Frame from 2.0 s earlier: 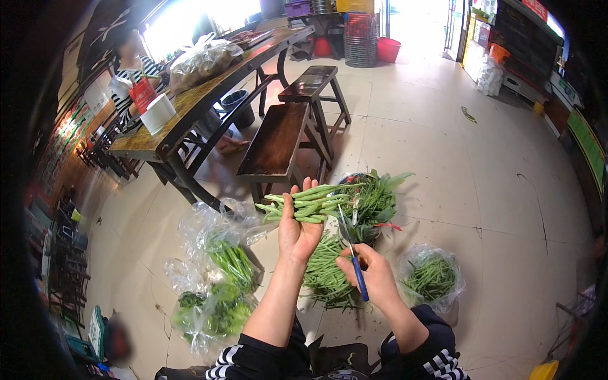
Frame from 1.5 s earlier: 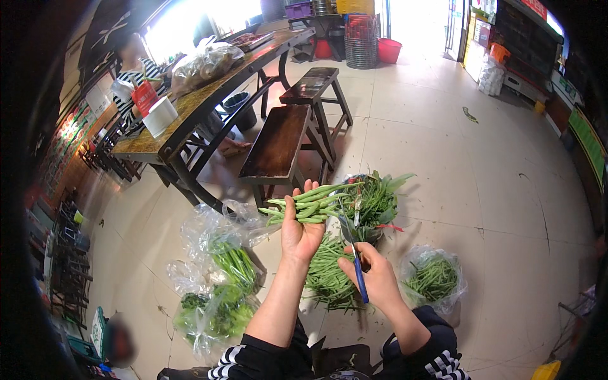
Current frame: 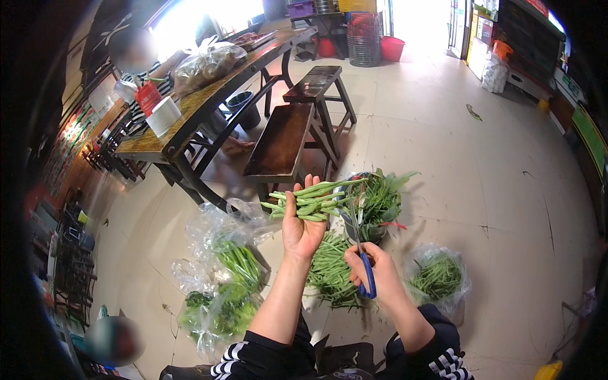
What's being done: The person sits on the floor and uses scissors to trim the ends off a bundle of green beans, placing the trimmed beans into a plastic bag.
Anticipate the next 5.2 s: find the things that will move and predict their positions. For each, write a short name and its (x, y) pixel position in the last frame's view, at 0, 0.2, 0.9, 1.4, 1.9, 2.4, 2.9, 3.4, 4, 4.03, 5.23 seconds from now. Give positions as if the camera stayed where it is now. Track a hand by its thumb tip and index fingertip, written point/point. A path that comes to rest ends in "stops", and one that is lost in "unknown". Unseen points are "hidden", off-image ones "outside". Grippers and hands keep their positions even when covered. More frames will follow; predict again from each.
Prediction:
blue-handled scissors: (361, 252) (363, 252) (358, 255) (377, 239) (365, 247) (387, 238) (355, 264) (351, 261) (355, 264) (356, 263) (404, 235)
bundle of green beans: (309, 201) (307, 200) (307, 200) (310, 203) (312, 205) (310, 211) (302, 212) (312, 210) (308, 209) (308, 209) (354, 231)
left hand: (285, 193)/(294, 184) (282, 195)/(292, 184) (281, 193)/(291, 183) (287, 192)/(295, 186) (289, 192)/(298, 186) (293, 195)/(299, 184) (290, 199)/(292, 186) (297, 201)/(304, 187) (293, 198)/(300, 182) (292, 197)/(299, 181) (364, 223)/(364, 210)
right hand: (345, 255)/(349, 256) (345, 255)/(349, 258) (346, 254)/(345, 259) (362, 238)/(361, 243) (351, 251)/(352, 252) (369, 242)/(372, 239) (342, 270)/(354, 257) (342, 272)/(354, 258) (344, 272)/(355, 261) (343, 271)/(354, 261) (392, 231)/(392, 230)

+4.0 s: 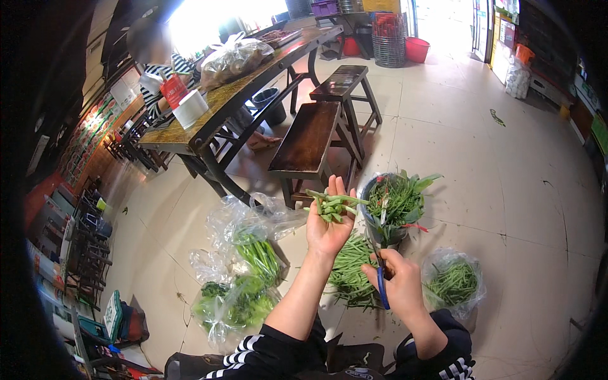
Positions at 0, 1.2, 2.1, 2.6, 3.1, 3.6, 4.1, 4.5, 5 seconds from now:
blue-handled scissors: (377, 262) (426, 237) (442, 238) (475, 264) (454, 307) (465, 281) (460, 265) (475, 271) (472, 275)
bundle of green beans: (333, 206) (377, 230) (386, 237) (429, 278) (430, 286) (448, 279) (448, 279) (439, 278) (439, 276)
left hand: (318, 193)/(325, 178) (387, 223)/(388, 209) (393, 229)/(400, 210) (440, 281)/(441, 271) (438, 289)/(439, 284) (448, 266)/(454, 275) (450, 264)/(456, 275) (444, 267)/(447, 271) (446, 276)/(446, 272)
right hand: (364, 269)/(375, 260) (414, 232)/(414, 231) (427, 241)/(429, 235) (467, 263)/(469, 257) (451, 299)/(455, 300) (456, 277)/(462, 275) (454, 266)/(461, 262) (468, 269)/(470, 266) (463, 271)/(471, 269)

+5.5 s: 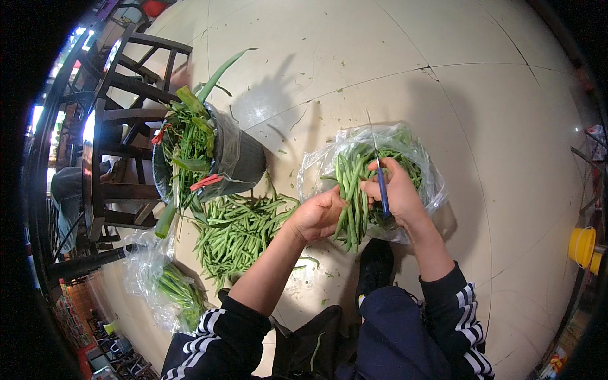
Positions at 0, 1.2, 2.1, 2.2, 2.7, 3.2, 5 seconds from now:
blue-handled scissors: (380, 171) (403, 186) (386, 185) (386, 183) (384, 182) (422, 174) (406, 173)
bundle of green beans: (352, 199) (351, 199) (345, 193) (345, 193) (343, 181) (355, 189) (361, 197)
left hand: (345, 200)/(362, 185) (347, 181)/(351, 174) (351, 175)/(352, 176) (351, 175)/(353, 175) (364, 185)/(360, 176) (371, 188)/(368, 175) (367, 195)/(375, 189)
right hand: (363, 183)/(370, 169) (379, 192)/(390, 180) (373, 194)/(387, 175) (369, 195)/(379, 178) (366, 195)/(375, 180) (407, 179)/(418, 170) (381, 177)/(394, 165)

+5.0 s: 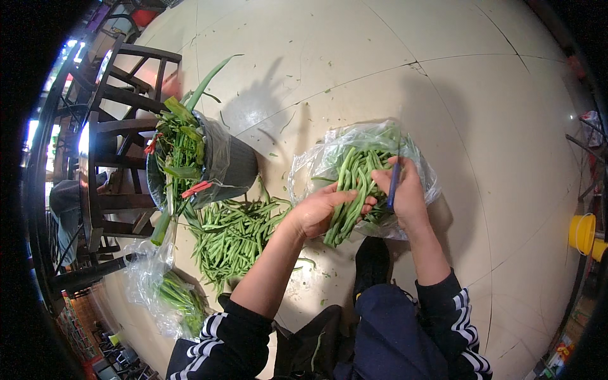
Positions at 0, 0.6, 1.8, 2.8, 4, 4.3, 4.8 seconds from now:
blue-handled scissors: (396, 169) (363, 172) (425, 151) (413, 181) (400, 168) (392, 168) (393, 167)
bundle of green beans: (351, 196) (353, 208) (293, 216) (332, 179) (350, 196) (357, 192) (354, 190)
left hand: (358, 194)/(366, 187) (363, 215)/(376, 207) (286, 211)/(300, 203) (355, 186)/(351, 171) (354, 207)/(366, 201) (365, 213)/(372, 210) (365, 211)/(367, 199)
right hand: (371, 174)/(384, 162) (359, 186)/(353, 152) (406, 162)/(413, 144) (394, 190)/(401, 175) (378, 174)/(385, 166) (368, 185)/(375, 165) (371, 177)/(391, 161)

